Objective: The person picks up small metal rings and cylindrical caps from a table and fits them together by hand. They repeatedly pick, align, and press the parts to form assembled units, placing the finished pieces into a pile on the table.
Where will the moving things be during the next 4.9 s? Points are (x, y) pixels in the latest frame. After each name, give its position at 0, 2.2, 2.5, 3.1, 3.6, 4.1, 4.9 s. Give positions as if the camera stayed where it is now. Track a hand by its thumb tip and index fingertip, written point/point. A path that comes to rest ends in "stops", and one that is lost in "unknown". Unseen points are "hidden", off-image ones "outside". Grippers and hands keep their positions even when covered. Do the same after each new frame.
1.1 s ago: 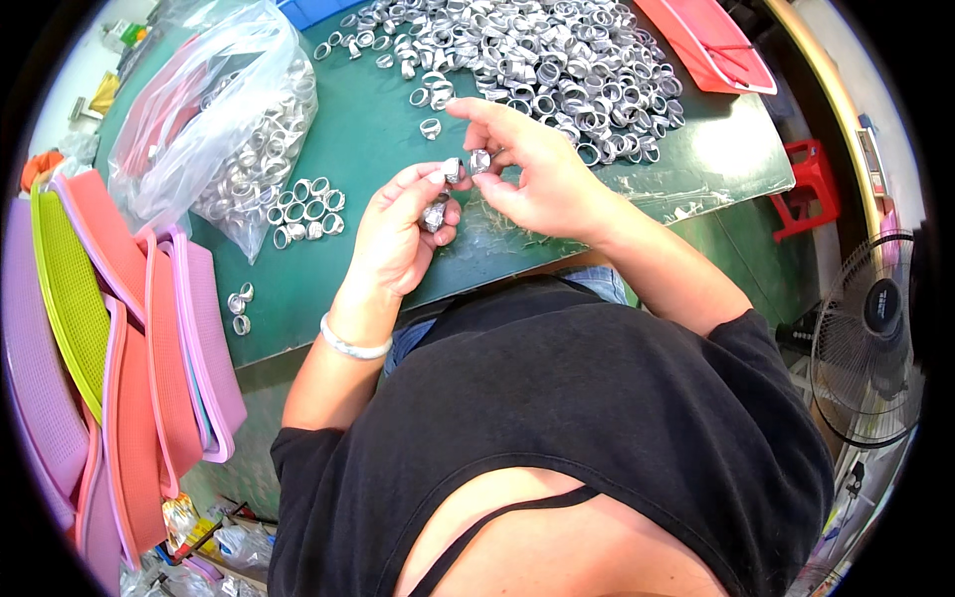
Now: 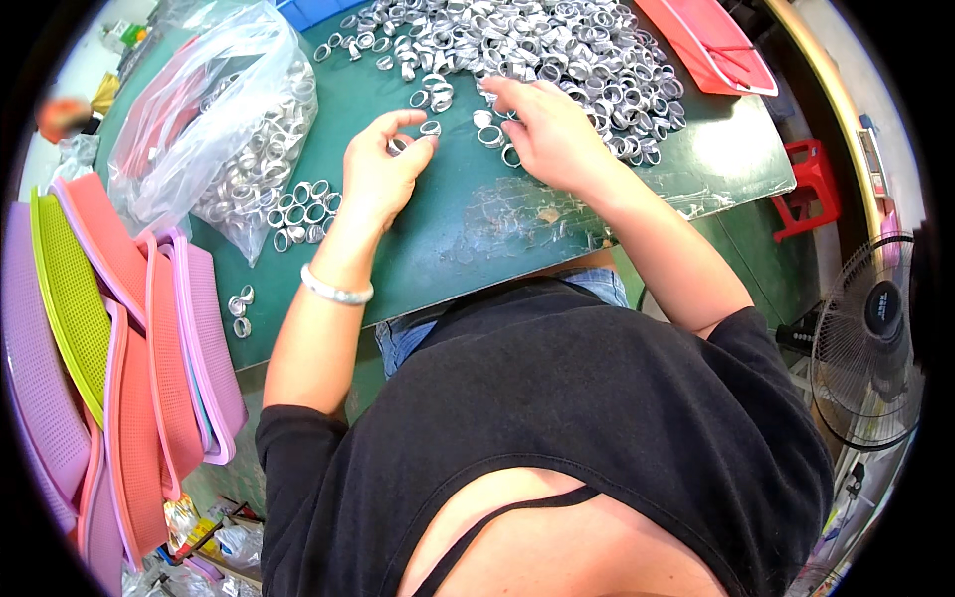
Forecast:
bunch of silver rings: (397, 146) (372, 327) (381, 310) (402, 286) (423, 244) (444, 233) (268, 99)
silver ring: (430, 130) (373, 276) (380, 258) (408, 227) (436, 188) hidden hidden
silver ring: hidden (480, 144) (473, 145) (456, 146) (465, 170) (461, 187) hidden
left hand: (431, 139)/(425, 127) (378, 285)/(382, 276) (388, 266)/(393, 256) (407, 237)/(416, 228) (421, 197)/(433, 190) (441, 189)/(451, 186) (296, 84)/(278, 63)
right hand: (507, 124)/(484, 89) (362, 206)/(344, 193) (480, 137)/(462, 118) (459, 138)/(456, 144) (481, 179)/(457, 175) (477, 203)/(468, 173) (542, 177)/(537, 135)

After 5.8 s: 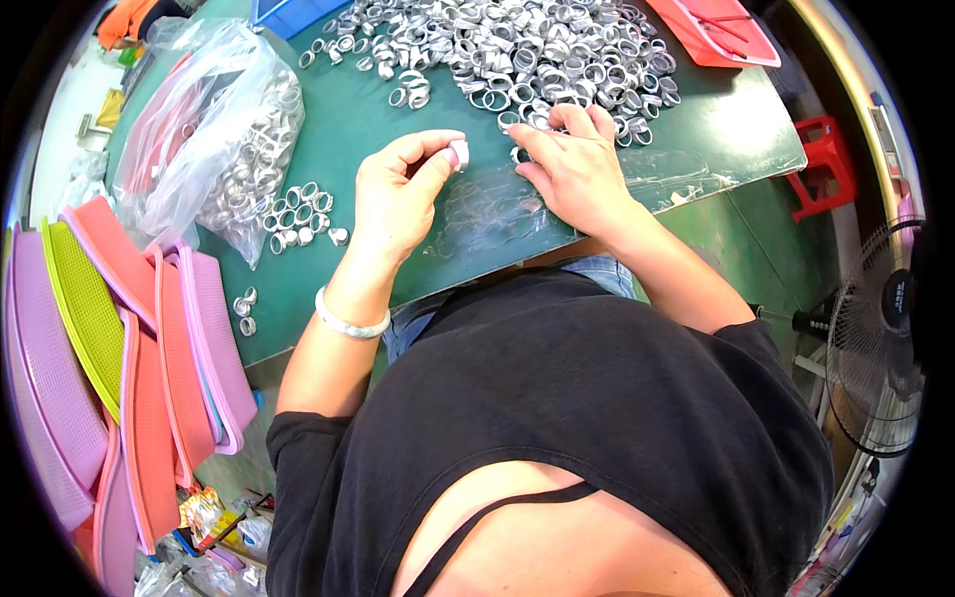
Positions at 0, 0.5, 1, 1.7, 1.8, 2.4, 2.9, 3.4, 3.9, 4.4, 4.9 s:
silver ring: (460, 154) (357, 234) (324, 267) stops
silver ring: hidden hidden hidden (509, 185) (504, 186) (467, 181) (473, 186) (500, 191) hidden hidden hidden
bunch of silver rings: hidden hidden hidden hidden hidden hidden hidden hidden (469, 189) (470, 174) (472, 158)
left hand: (452, 154)/(461, 140) (352, 232)/(356, 216) (312, 255)/(308, 241) (511, 199)/(504, 173) (506, 199)/(502, 174) (481, 199)/(477, 152) (486, 204)/(476, 156) (515, 205)/(509, 166) (492, 160)/(493, 155) (528, 155)/(506, 159) (508, 140)/(506, 129)
right hand: (525, 168)/(515, 132) (534, 167)/(519, 135) (535, 176)/(512, 143) (532, 191)/(527, 135) (530, 194)/(525, 136) (533, 183)/(520, 133) (535, 182)/(519, 129) (525, 189)/(522, 117) (546, 136)/(526, 98) (543, 134)/(522, 102) (544, 146)/(532, 92)

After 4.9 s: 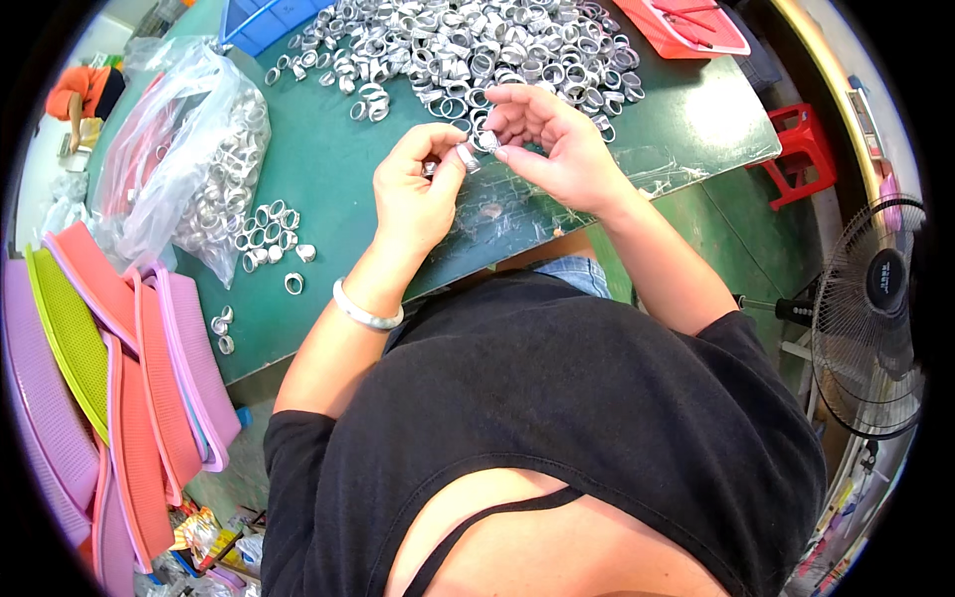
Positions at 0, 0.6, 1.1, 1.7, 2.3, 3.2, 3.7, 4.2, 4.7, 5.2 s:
bunch of silver rings: (430, 169) (442, 200) (440, 184) (445, 189) (436, 189) (418, 189) (430, 206) (419, 182) (408, 160) (395, 174)
silver ring: hidden hidden hidden (489, 211) (475, 195) (448, 164) hidden hidden hidden hidden
silver ring: hidden hidden hidden hidden hidden hidden (456, 139) (458, 137) (444, 157) (423, 156)
silver ring: hidden hidden hidden hidden hidden hidden (473, 122) (483, 127) (483, 135) (451, 145)
left hand: (465, 148)/(462, 137) (453, 159)/(473, 161) (429, 137)/(453, 148) (487, 192)/(477, 167) (456, 197)/(448, 190) (455, 182)/(447, 155) (409, 159)/(439, 171) (464, 143)/(439, 144) (438, 156)/(440, 146) (423, 154)/(419, 142)
right hand: (502, 151)/(486, 98) (500, 169)/(490, 100) (487, 140)/(473, 86) (494, 134)/(480, 88) (493, 151)/(467, 115) (467, 184)/(481, 77) (457, 165)/(445, 84) (488, 137)/(463, 89) (487, 144)/(462, 103) (463, 161)/(446, 88)

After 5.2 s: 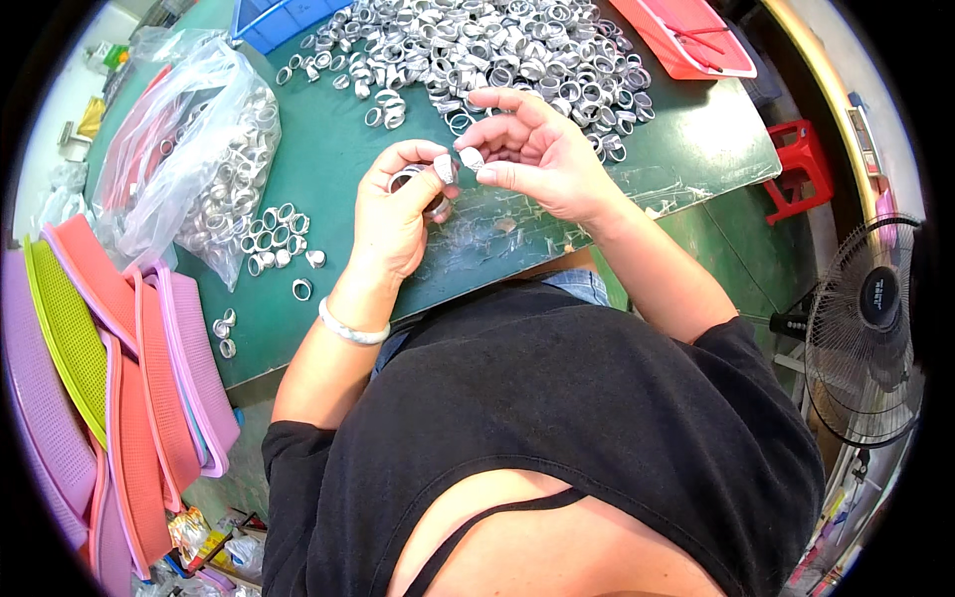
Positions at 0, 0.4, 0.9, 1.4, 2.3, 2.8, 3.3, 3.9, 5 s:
bunch of silver rings: (413, 184) (437, 207) (227, 132) hidden hidden hidden hidden hidden hidden
silver ring: (472, 158) (457, 178) hidden hidden hidden hidden hidden hidden hidden
silver ring: hidden hidden hidden hidden hidden (453, 231) (453, 231) (446, 232) (464, 247)
silver ring: hidden hidden hidden hidden (513, 188) (513, 188) (513, 188) (514, 184) (467, 245)
left hand: (442, 165)/(439, 153) (419, 168)/(447, 161) (198, 112)/(224, 93) (211, 86)/(185, 67) (464, 209)/(460, 156) (451, 238)/(458, 201) (435, 250)/(435, 214) (454, 244)/(444, 212) (451, 213)/(482, 214)
right hand: (484, 174)/(470, 100) (459, 198)/(447, 131) (524, 142)/(530, 93) (473, 152)/(463, 93) (572, 136)/(560, 92) (556, 189)/(544, 173) (555, 181)/(542, 156) (521, 198)/(503, 149) (508, 197)/(494, 141)

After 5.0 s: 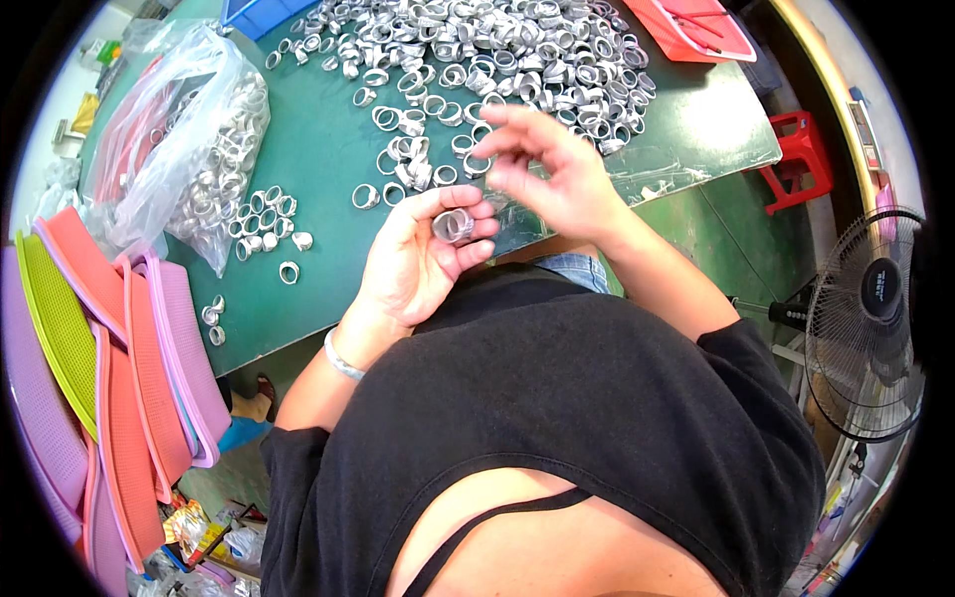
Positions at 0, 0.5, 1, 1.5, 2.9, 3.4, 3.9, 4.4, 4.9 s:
silver ring: (477, 161) (474, 165) (484, 156) (483, 141) hidden hidden hidden hidden hidden
bunch of silver rings: hidden hidden hidden (430, 170) hidden (426, 140) (419, 138) (410, 154) (417, 174)
silver ring: hidden hidden hidden hidden (472, 109) (453, 107) (482, 112) (494, 105) hidden
left hand: (438, 191)/(471, 192) (432, 158)/(434, 137) (458, 141)/(462, 139) (436, 135)/(453, 137) (447, 124)/(448, 117) (433, 91)/(446, 104) (405, 101)/(417, 108) (411, 108)/(431, 114) (438, 133)/(438, 121)
right hand: (498, 174)/(483, 118) (493, 161)/(462, 126) (501, 163)/(486, 119) (503, 154)/(492, 102) (486, 119)/(475, 79) (479, 125)/(464, 70) (496, 120)/(492, 39) (508, 88)/(502, 52) (492, 115)/(468, 81)

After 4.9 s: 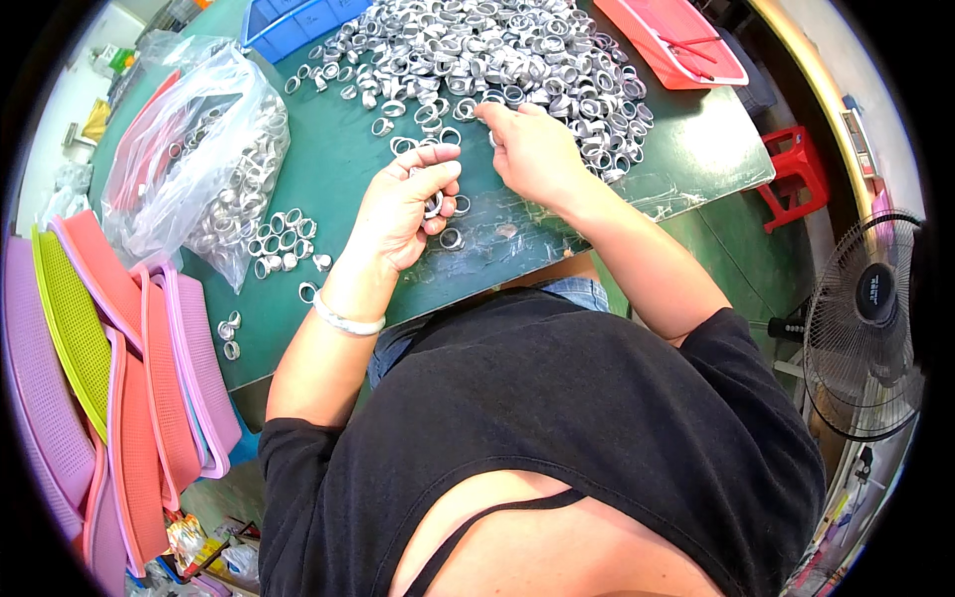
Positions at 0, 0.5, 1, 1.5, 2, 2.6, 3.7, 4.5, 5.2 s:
bunch of silver rings: (433, 203) (427, 169) (440, 220) (438, 224) (432, 233) hidden hidden hidden hidden
silver ring: hidden (490, 154) (483, 159) (458, 181) (458, 188) hidden hidden hidden hidden
silver ring: (451, 239) (451, 239) (451, 239) (451, 239) (451, 239) (451, 239) (430, 217) (389, 241) (399, 240)
silver ring: hidden hidden hidden hidden hidden hidden hidden (414, 219) (435, 210)
left hand: (453, 165)/(452, 153) (474, 174)/(463, 138) (461, 171)/(468, 156) (438, 162)/(462, 176) (438, 178)/(462, 169) (178, 104)/(151, 98) (437, 228)/(432, 203) (423, 233)/(418, 220) (441, 230)/(434, 217)
right hand: (501, 147)/(480, 114) (483, 173)/(484, 88) (478, 180)/(475, 87) (457, 198)/(439, 114) (460, 203)/(435, 129) (476, 208)/(447, 158) (473, 213)/(454, 154) (459, 205)/(430, 169) (458, 203)/(441, 152)

